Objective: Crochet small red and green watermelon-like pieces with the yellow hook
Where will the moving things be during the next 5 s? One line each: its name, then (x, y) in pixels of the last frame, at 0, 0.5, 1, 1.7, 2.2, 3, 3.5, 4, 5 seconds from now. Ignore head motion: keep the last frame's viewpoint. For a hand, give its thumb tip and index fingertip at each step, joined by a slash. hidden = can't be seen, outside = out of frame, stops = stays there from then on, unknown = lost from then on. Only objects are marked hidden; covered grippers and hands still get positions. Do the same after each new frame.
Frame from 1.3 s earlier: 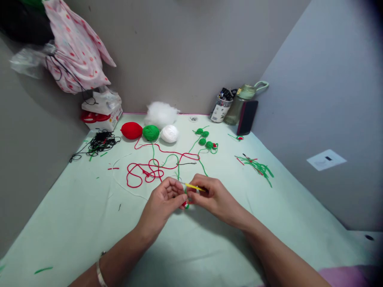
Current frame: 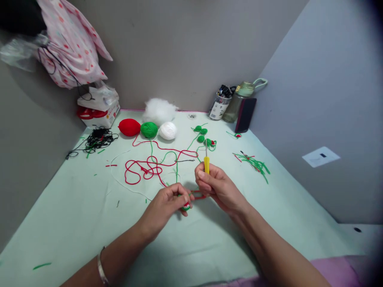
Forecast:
yellow crochet hook: (207, 167) (200, 183) (201, 177) (201, 174) (213, 168) (204, 165) (210, 160) (211, 160) (197, 169)
small crocheted watermelon piece: (186, 206) (181, 189) (182, 203) (181, 203) (188, 202) (219, 148) stops
loose red yarn strand: (145, 167) (145, 167) (145, 167) (145, 167) (145, 167) (145, 167) (140, 168) (137, 161) (134, 148)
left hand: (193, 195)/(188, 204) (194, 193)/(188, 190) (190, 191)/(190, 197) (191, 198)/(189, 203) (199, 200)/(191, 202) (208, 249)/(204, 243) (165, 180)/(164, 164) unknown
right hand: (196, 169)/(201, 178) (188, 192)/(191, 193) (190, 183)/(193, 187) (194, 179)/(200, 190) (205, 173)/(212, 180) (203, 167)/(197, 168) (214, 163)/(203, 153) (217, 162)/(205, 154) (199, 171)/(193, 172)

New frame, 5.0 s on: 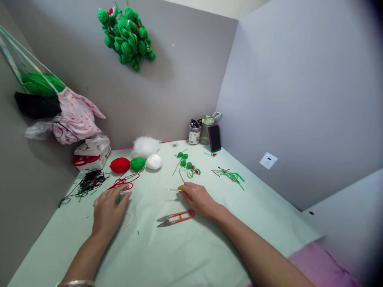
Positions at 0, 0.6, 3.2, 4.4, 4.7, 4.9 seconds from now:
yellow crochet hook: (181, 191) (183, 193) (169, 145) (176, 186) (174, 184) (179, 172)
loose red yarn strand: (124, 183) (114, 191) stops
small metal ring: hidden hidden hidden (160, 194) (154, 190) (151, 190)
left hand: (128, 192)/(128, 187) (154, 205)/(158, 208) unknown
right hand: (183, 192)/(178, 194) (184, 195)/(177, 194) (159, 149)/(162, 152) (162, 187)/(167, 196) (162, 185)/(165, 195) (166, 174)/(170, 179)

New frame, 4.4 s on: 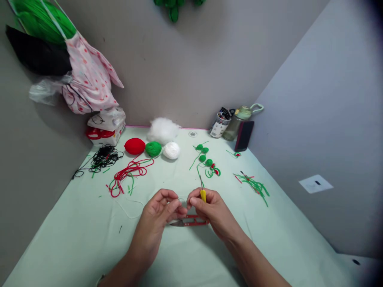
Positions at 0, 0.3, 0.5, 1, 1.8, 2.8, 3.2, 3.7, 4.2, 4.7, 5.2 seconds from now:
yellow crochet hook: (203, 197) (201, 193) (205, 176) (202, 129) (180, 200) (183, 200) (183, 200) (187, 196) (184, 197) (183, 198) (186, 203)
small metal ring: (183, 203) (177, 197) (174, 196) (168, 197) hidden hidden hidden (172, 199) stops
left hand: (183, 196)/(176, 199) (179, 194)/(172, 194) (177, 195)/(171, 193) (169, 191)/(166, 196) (173, 196)/(170, 195) (176, 200)/(173, 200) (175, 201)/(173, 200) (175, 198)/(171, 197) (177, 202)/(172, 200) (176, 202)/(171, 203) (172, 198)/(171, 197)
right hand: (188, 197)/(189, 204) (187, 194)/(187, 202) (190, 176)/(192, 180) (194, 127)/(196, 126) (168, 207)/(162, 203) (170, 206)/(168, 209) (170, 206)/(167, 209) (171, 197)/(174, 204) (177, 200)/(177, 208) (176, 201)/(177, 209) (168, 207)/(167, 196)

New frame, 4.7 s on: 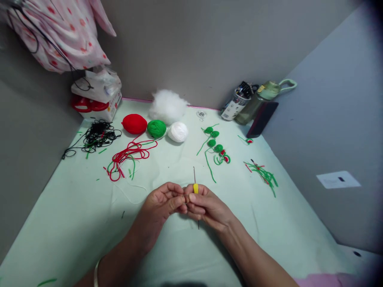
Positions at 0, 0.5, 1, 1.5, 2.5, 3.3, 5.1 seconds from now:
yellow crochet hook: (196, 190) (200, 197) (198, 199) (198, 196) (200, 195) (199, 193) hidden
left hand: (188, 196)/(181, 194) (182, 190)/(181, 187) (186, 193)/(184, 191) (185, 195)/(182, 193) (188, 195)/(181, 196) (187, 192)/(183, 191) (182, 193)/(181, 191)
right hand: (189, 195)/(187, 201) (178, 199)/(176, 187) (178, 205)/(174, 195) (179, 204)/(179, 195) (183, 201)/(179, 199) (183, 196)/(177, 195) unknown

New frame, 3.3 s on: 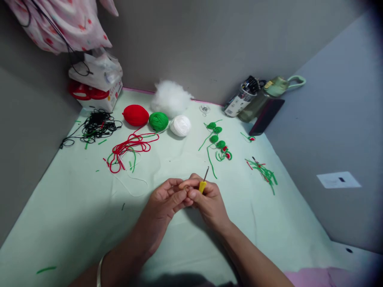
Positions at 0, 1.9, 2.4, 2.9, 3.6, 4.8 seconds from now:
yellow crochet hook: (202, 187) hidden hidden (211, 189) (199, 179) (204, 151)
left hand: (190, 186)/(185, 186) (184, 188)/(183, 186) (189, 189)/(185, 189) (191, 189)/(182, 191) (165, 127)/(162, 112) unknown

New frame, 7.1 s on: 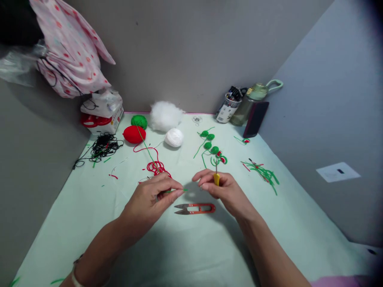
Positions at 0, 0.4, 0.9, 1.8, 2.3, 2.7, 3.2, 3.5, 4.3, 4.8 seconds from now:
yellow crochet hook: (217, 180) (210, 187) (212, 190) (214, 185) (212, 188) (235, 190) (218, 219) (230, 201) (217, 232) (228, 206)
small metal ring: (198, 183) (196, 199) (197, 201) (195, 187) (194, 187) (189, 183) (191, 186) (195, 192) (194, 190) (194, 199)
left hand: (180, 190)/(183, 196) (173, 177)/(170, 168) (179, 171)/(183, 194) (195, 186)/(193, 176) (193, 186)/(192, 176) (190, 184)/(186, 171) (192, 186)/(185, 169) (195, 191)/(193, 174) (193, 189)/(190, 172) (196, 198)/(196, 180)
right hand: (198, 183)/(198, 187) (193, 195)/(191, 199) (192, 200)/(189, 202) (193, 185)/(197, 188) (195, 184)/(196, 192) (242, 180)/(213, 190) (201, 200)/(191, 190) (207, 198)/(197, 194) (200, 207)/(189, 200) (206, 199)/(195, 201)

